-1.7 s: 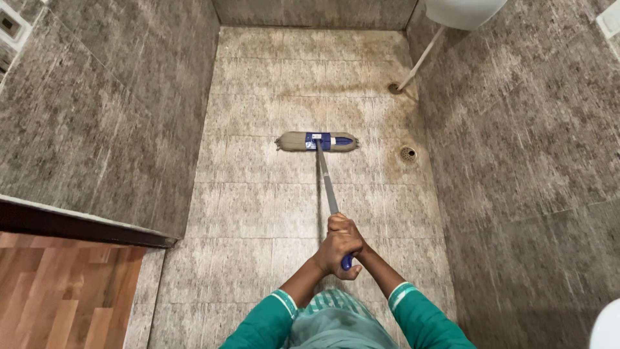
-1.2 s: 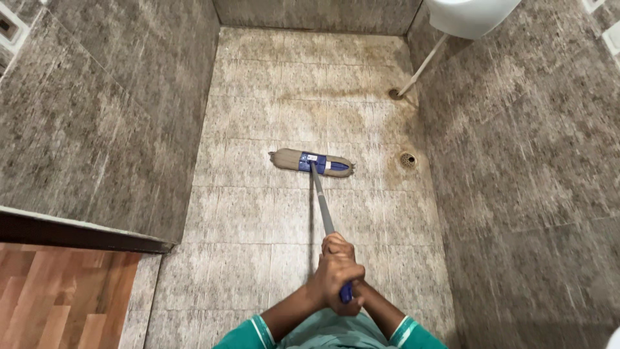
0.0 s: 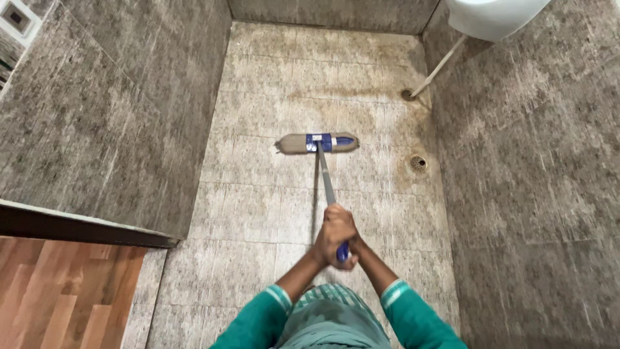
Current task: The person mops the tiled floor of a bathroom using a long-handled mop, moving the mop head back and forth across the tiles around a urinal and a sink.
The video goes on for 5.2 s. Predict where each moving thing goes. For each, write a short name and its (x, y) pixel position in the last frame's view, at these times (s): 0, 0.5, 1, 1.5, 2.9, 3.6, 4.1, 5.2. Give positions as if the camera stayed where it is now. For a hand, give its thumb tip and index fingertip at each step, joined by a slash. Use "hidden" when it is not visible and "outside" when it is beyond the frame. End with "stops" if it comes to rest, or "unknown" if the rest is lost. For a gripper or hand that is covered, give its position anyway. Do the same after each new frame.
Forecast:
long-handled flat mop with blue and beige head: (325, 174) (321, 191) (318, 179) (318, 196) (340, 139) (347, 138) (340, 128) (341, 125)
left hand: (357, 257)/(350, 242) (350, 291)/(341, 279) (342, 270)/(335, 259) (367, 302)/(354, 287) (409, 212)/(398, 207) (420, 202)/(409, 199) (406, 192)/(398, 192) (414, 188)/(406, 187)
right hand: (324, 229)/(329, 227) (318, 250)/(323, 248) (318, 238)/(321, 237) (321, 259)/(330, 259) (363, 200)/(367, 197) (365, 196)/(370, 195) (359, 189)/(365, 185) (364, 186)/(369, 182)

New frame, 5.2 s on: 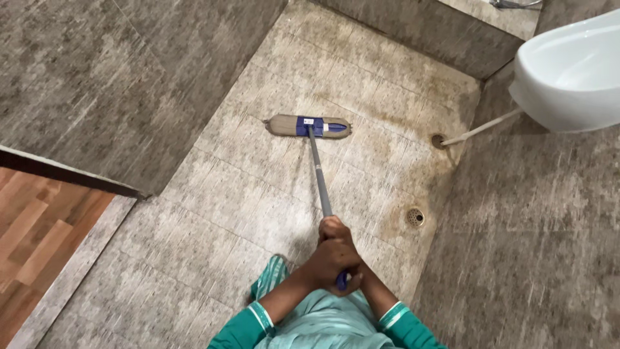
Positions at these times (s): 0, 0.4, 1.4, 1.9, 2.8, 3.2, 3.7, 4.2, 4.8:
long-handled flat mop with blue and beige head: (319, 169) (314, 122) (305, 49) (300, 60) (298, 67) (303, 59) (306, 98) (321, 170) (315, 189)
left hand: (357, 277)/(350, 271) (340, 206)/(334, 202) (330, 118)/(325, 115) (334, 137)/(323, 133) (332, 145)/(322, 140) (326, 128)/(319, 125) (325, 181)/(323, 175) (354, 278)/(342, 271) (337, 301)/(327, 282)
right hand: (318, 241)/(326, 239) (313, 189)/(318, 187) (303, 116)/(309, 116) (301, 125)/(307, 127) (299, 133)/(308, 133) (301, 124)/(307, 124) (302, 168)/(310, 167) (317, 237)/(323, 235) (309, 252)/(316, 250)

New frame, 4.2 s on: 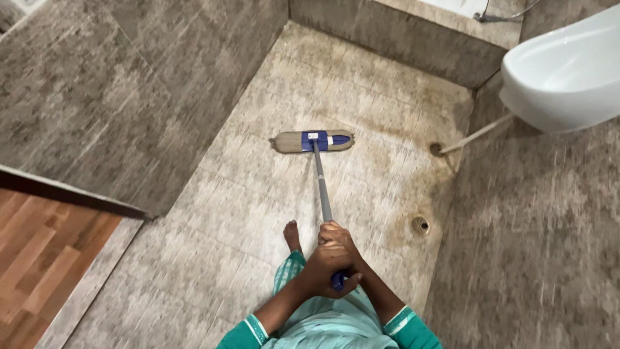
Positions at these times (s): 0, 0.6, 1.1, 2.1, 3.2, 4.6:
long-handled flat mop with blue and beige head: (321, 178) (316, 198) (302, 241) (336, 267) (338, 267) (331, 225)
left hand: (359, 280)/(347, 274) (345, 306)/(334, 288) outside outside outside (367, 337)/(363, 315)
right hand: (321, 245)/(327, 243) (314, 261)/(321, 259) (300, 306)/(308, 305) (346, 333)/(354, 332) (344, 331)/(351, 331) (331, 267)/(337, 271)

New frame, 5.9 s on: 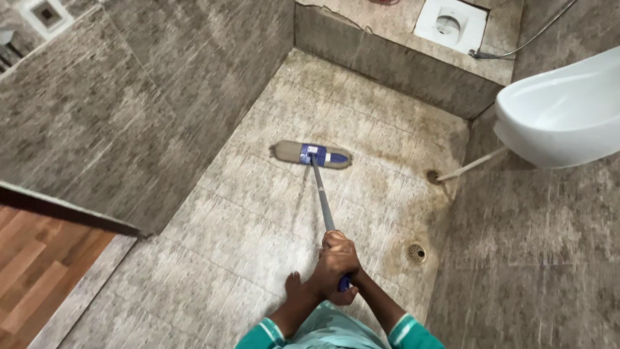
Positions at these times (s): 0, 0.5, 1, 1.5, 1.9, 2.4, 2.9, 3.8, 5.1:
long-handled flat mop with blue and beige head: (322, 191) (312, 163) (318, 109) (328, 53) (332, 51) (330, 65) (324, 80) (320, 167) (355, 202)
left hand: (356, 290)/(351, 275) (333, 263)/(329, 252) (335, 187)/(336, 174) (341, 112)/(346, 101) (353, 111)/(353, 103) (353, 131)/(352, 120) (342, 145)/(342, 136) (333, 263)/(329, 249) (377, 297)/(370, 288)
right hand: (321, 249)/(326, 250) (308, 224)/(316, 225) (315, 164)/(322, 165) (324, 101)/(330, 98) (330, 101)/(336, 98) (327, 117)/(336, 117) (324, 129)/(327, 133) (311, 226)/(319, 226) (343, 261)/(349, 259)

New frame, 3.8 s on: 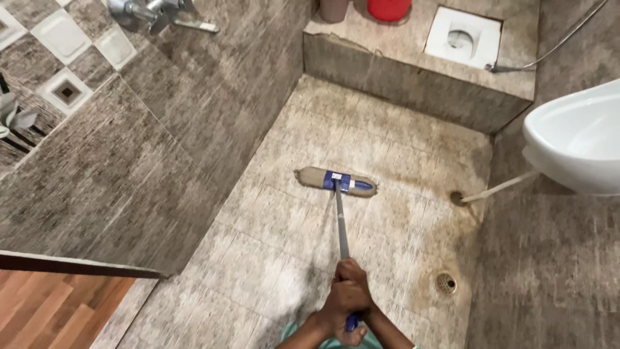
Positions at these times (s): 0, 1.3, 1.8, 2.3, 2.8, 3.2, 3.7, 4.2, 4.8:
long-handled flat mop with blue and beige head: (341, 217) (381, 253) (399, 286) (399, 264) (411, 303) (392, 265) (414, 286) (391, 250) (405, 274)
left hand: (364, 330)/(357, 313) outside outside outside outside outside outside outside outside
right hand: (336, 278)/(343, 278) (371, 316)/(378, 313) outside (397, 323)/(407, 324) outside outside outside outside outside

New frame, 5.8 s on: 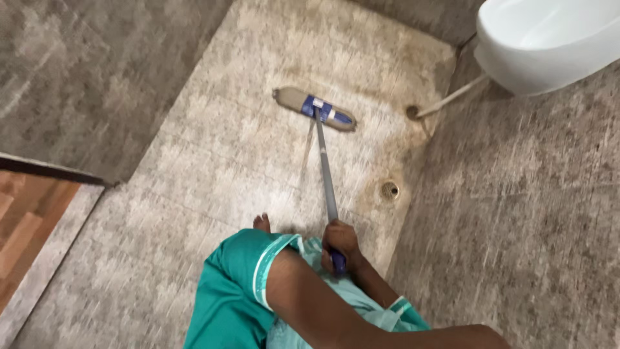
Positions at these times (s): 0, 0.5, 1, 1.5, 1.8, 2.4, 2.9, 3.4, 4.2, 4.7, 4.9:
long-handled flat mop with blue and beige head: (324, 153) (320, 133) (329, 146) (327, 132) (327, 144) (330, 127) (332, 142) (330, 134) (336, 126) (333, 143) (337, 145)
left hand: (389, 276)/(390, 259) (412, 253)/(409, 230) (387, 262)/(373, 255) (360, 227)/(356, 221) (371, 243)/(360, 239) (355, 217)/(352, 213) (372, 244)/(367, 239) (345, 225)/(344, 217) (356, 205)/(359, 203) (364, 234)/(358, 223) (369, 247)/(361, 239)
right hand: (327, 248)/(332, 247) (319, 215)/(322, 214) (359, 212)/(347, 217) (335, 194)/(328, 199) (334, 208)/(328, 212) (321, 191)/(319, 192) (338, 210)/(335, 212) (315, 193)/(313, 194) (326, 185)/(324, 186) (331, 203)/(328, 205) (335, 211)/(332, 212)

